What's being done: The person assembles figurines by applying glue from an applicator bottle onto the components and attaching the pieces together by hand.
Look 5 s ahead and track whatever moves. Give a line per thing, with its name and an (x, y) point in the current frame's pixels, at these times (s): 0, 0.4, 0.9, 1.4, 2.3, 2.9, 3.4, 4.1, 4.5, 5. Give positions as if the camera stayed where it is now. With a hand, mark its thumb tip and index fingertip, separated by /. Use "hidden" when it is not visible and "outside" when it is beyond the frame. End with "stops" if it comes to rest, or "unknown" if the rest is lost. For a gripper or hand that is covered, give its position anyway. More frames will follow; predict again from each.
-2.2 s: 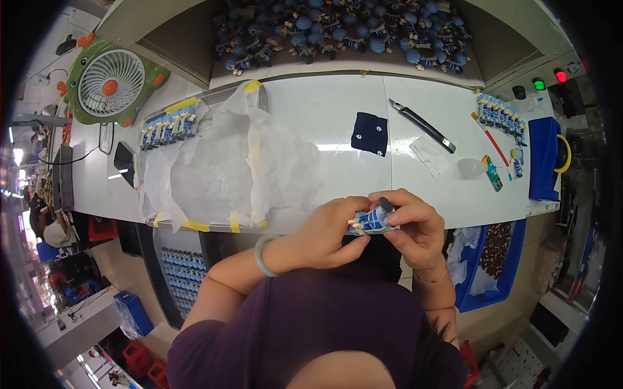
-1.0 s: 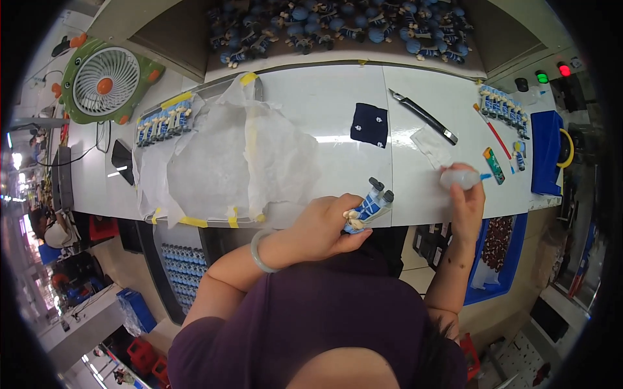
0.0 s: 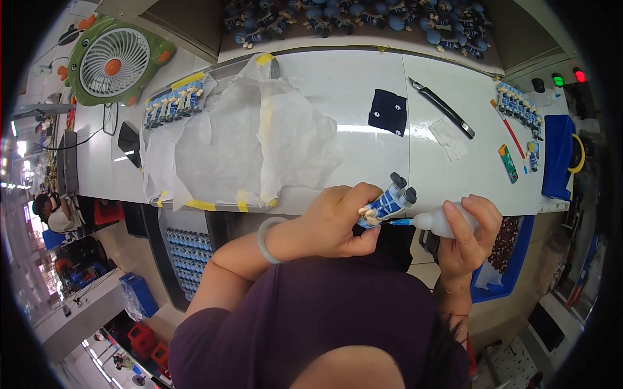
blue-haired figurine: (386, 203) (386, 206) (385, 205) (387, 202) (159, 108) (193, 84) (256, 219) (278, 204) (311, 183) (260, 170)
glue bottle with blue nozzle: (445, 222) (444, 224) (443, 224) (478, 198) (479, 168) stops
left hand: (374, 227)/(381, 200) (375, 229)/(382, 202) (371, 230)/(379, 201) (375, 229)/(381, 197) (173, 120)/(167, 106) (204, 94)/(201, 83) (258, 209)/(261, 176) (299, 208)/(316, 164) (322, 195)/(343, 148) (276, 191)/(292, 124)
right hand: (445, 223)/(442, 207) (446, 223)/(441, 212) (443, 221)/(440, 212) (460, 199)/(474, 180) (468, 170)/(476, 156) stops

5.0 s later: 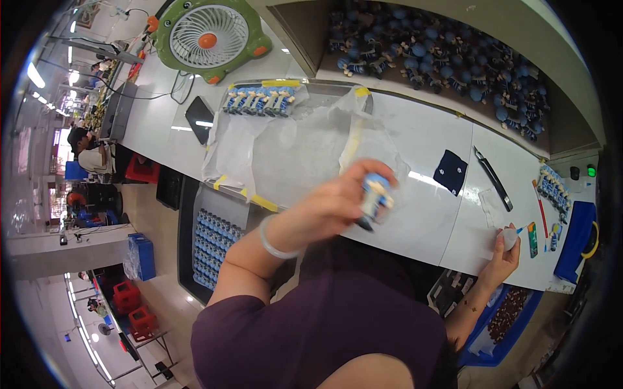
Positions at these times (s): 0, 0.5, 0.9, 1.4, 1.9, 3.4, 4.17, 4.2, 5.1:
blue-haired figurine: (374, 200) (292, 105) (286, 107) hidden hidden (307, 106) stops
glue bottle with blue nozzle: (509, 237) (506, 233) (500, 216) (507, 226) (507, 229) (448, 280) (469, 264) (472, 261) (461, 274)
blue-haired figurine: hidden hidden hidden hidden (465, 98) (418, 262) (431, 249) (430, 249) (417, 245)
left hand: (364, 217)/(386, 165) (292, 118)/(300, 87) (276, 121)/(287, 88) (442, 47)/(453, 33) (458, 97)/(467, 78) (414, 254)/(431, 241) (420, 257)/(430, 236) (419, 260)/(430, 238) (403, 264)/(423, 235)
right hand: (500, 238)/(509, 229) (497, 237)/(507, 226) (492, 222)/(500, 217) (497, 225)/(504, 220) (497, 228)/(503, 222) (413, 296)/(437, 273) (435, 271)/(457, 258) (441, 267)/(461, 255) (443, 282)/(457, 263)

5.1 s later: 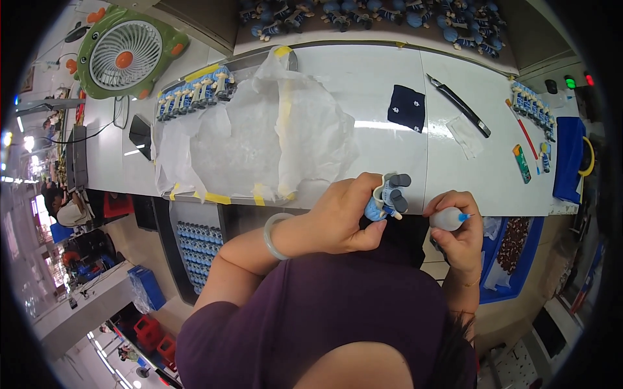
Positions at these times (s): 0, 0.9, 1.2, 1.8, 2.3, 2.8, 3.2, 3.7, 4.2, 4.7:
glue bottle with blue nozzle: (448, 219) (447, 215) (446, 216) (447, 219) (447, 221) (463, 215) (463, 194) (450, 174) (458, 162) (458, 174)
blue-haired figurine: (386, 198) (379, 185) (380, 185) (381, 187) (380, 187) (374, 183) (371, 193) (394, 199) (399, 186) (397, 199)
left hand: (376, 223)/(388, 184) (375, 207)/(375, 161) (379, 204)/(375, 166) (373, 206)/(374, 167) (375, 207)/(374, 163) (375, 211)/(376, 168) (371, 221)/(377, 189) (367, 198)/(382, 229) (378, 211)/(402, 178) (380, 231)/(396, 202)
right hand: (429, 233)/(440, 208) (448, 214)/(452, 199) (451, 217)/(451, 202) (456, 222)/(449, 206) (457, 225)/(451, 207) (453, 210)/(466, 194) (441, 203)/(454, 179) (421, 196)/(436, 166) (424, 188)/(438, 161) (419, 205)/(435, 173)

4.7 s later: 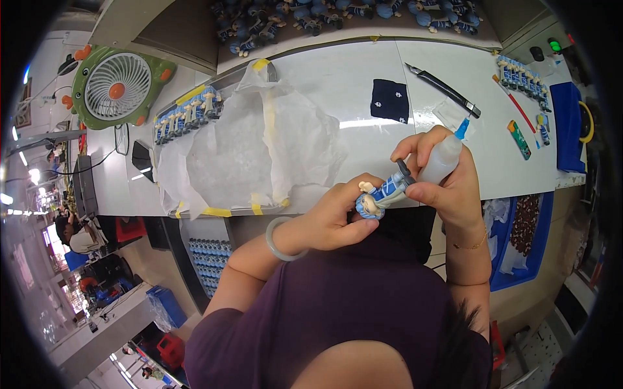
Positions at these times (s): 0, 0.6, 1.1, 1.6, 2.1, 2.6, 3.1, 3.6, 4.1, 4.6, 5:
glue bottle with blue nozzle: (441, 159) (433, 215) (437, 214) (432, 212) (434, 213) (436, 217) (438, 220) (444, 215) (442, 174) (436, 157) (419, 180)
blue-haired figurine: (383, 194) (381, 201) (377, 207) (377, 198) (379, 196) (380, 201) (380, 201) (377, 197) (380, 185) (364, 198) (379, 185)
left hand: (371, 228)/(384, 197) (372, 230)/(373, 195) (368, 230)/(371, 199) (362, 224)/(370, 188) (372, 229)/(372, 192) (370, 230)/(373, 194) (370, 231)/(375, 195) (366, 230)/(373, 194) (371, 217)/(385, 193) (368, 232)/(389, 201) (367, 214)/(393, 186)
right hand: (403, 197)/(417, 163) (421, 218)/(427, 198) (433, 209)/(436, 194) (429, 207)/(433, 191) (437, 208)/(436, 191) (442, 216)/(437, 199) (449, 220)/(438, 204) (446, 206)/(446, 192) (416, 190)/(430, 166) (402, 188)/(416, 159) (390, 207)/(403, 184)

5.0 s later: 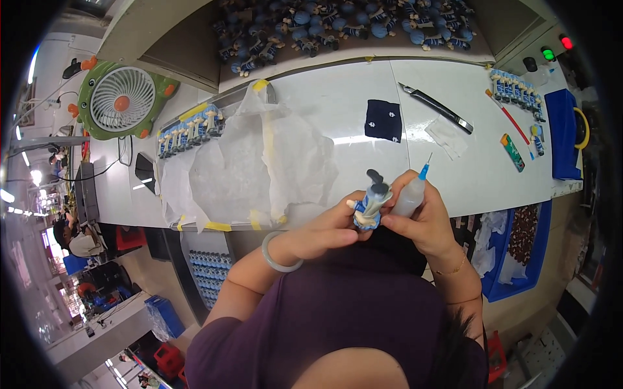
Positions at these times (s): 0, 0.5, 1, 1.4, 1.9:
glue bottle with blue nozzle: (409, 198) (414, 201) (418, 207) (422, 211) (429, 215)
blue-haired figurine: (370, 203) (363, 206) (356, 210) (356, 221) (354, 223)
left hand: (358, 231)/(385, 204) (362, 242)/(377, 209) (360, 244)/(374, 218) (356, 256)/(369, 229) (356, 262)/(371, 229)
right hand: (381, 224)/(393, 202) (383, 226)/(396, 204) (387, 228)/(402, 208) (393, 231)/(408, 211) (423, 218)/(425, 198)

